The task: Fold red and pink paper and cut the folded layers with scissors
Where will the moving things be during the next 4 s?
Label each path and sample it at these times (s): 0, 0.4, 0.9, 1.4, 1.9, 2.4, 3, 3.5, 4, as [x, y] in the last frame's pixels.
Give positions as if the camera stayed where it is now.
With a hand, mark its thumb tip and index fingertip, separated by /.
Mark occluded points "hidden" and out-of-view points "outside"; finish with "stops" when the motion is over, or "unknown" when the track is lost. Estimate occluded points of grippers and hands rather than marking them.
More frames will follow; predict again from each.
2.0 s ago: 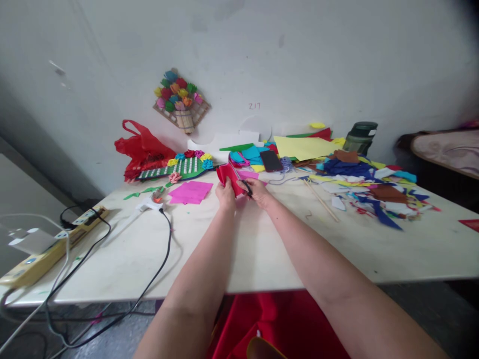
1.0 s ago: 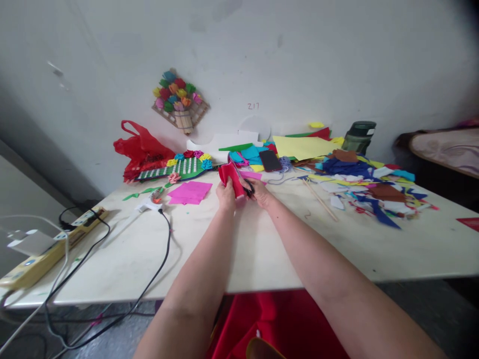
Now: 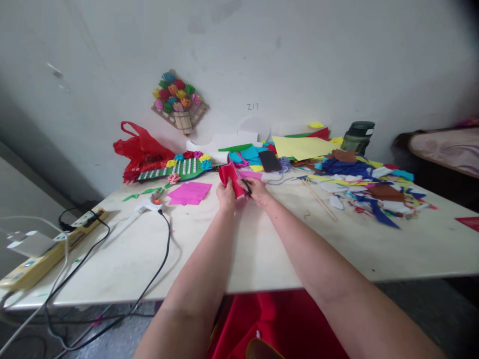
black-handled scissors: [245, 183] [245, 185] [247, 184] [247, 184] [247, 184] [248, 184] [249, 184] [251, 183] [260, 171]
right hand: [236, 181]/[241, 186] [238, 180]/[243, 186] [239, 179]/[244, 186] [239, 179]/[244, 186] [238, 180]/[244, 186] [241, 177]/[245, 186] [240, 178]/[245, 185] [245, 174]/[247, 183] [252, 173]/[252, 172]

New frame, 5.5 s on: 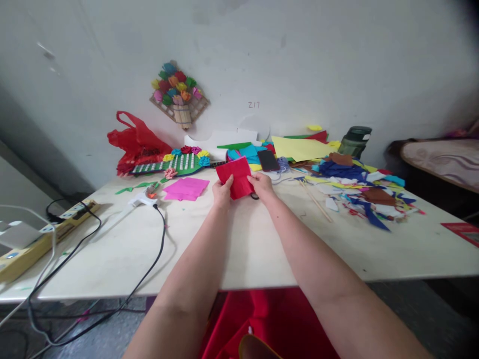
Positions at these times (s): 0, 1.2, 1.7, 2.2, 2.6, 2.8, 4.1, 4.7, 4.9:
right hand: [247, 176]/[249, 182] [252, 175]/[252, 178] [255, 172]/[252, 173] [256, 170]/[254, 174] [255, 171]/[255, 175] [255, 173]/[256, 175] [253, 175]/[253, 170] [255, 178]/[253, 171] [256, 179]/[256, 175]

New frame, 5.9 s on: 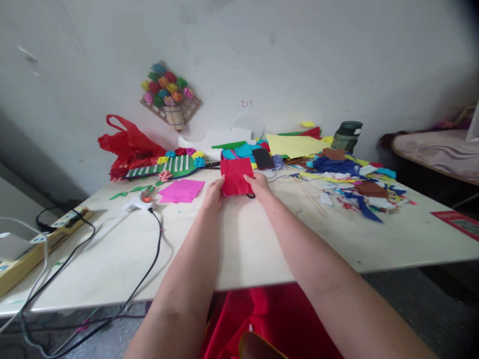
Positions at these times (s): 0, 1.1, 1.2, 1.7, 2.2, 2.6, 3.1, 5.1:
red paper square: [237, 177] [253, 165] [254, 166] [254, 167] [255, 167] [255, 170] [255, 170] [247, 169]
long pink paper sheet: hidden [237, 185] [237, 185] [237, 185] [237, 185] [237, 185] [236, 182] [224, 184]
pink paper square: hidden [229, 168] [225, 166] [180, 172] [180, 182] [180, 190] stops
left hand: [227, 176]/[229, 177] [222, 176]/[220, 174] [218, 175]/[216, 174] [183, 182]/[178, 178] unknown
right hand: [243, 176]/[244, 177] [257, 168]/[258, 165] [258, 168]/[258, 165] [259, 169]/[260, 165] [259, 169]/[261, 166] [259, 170]/[260, 168] [260, 171]/[260, 169] [251, 170]/[251, 167]

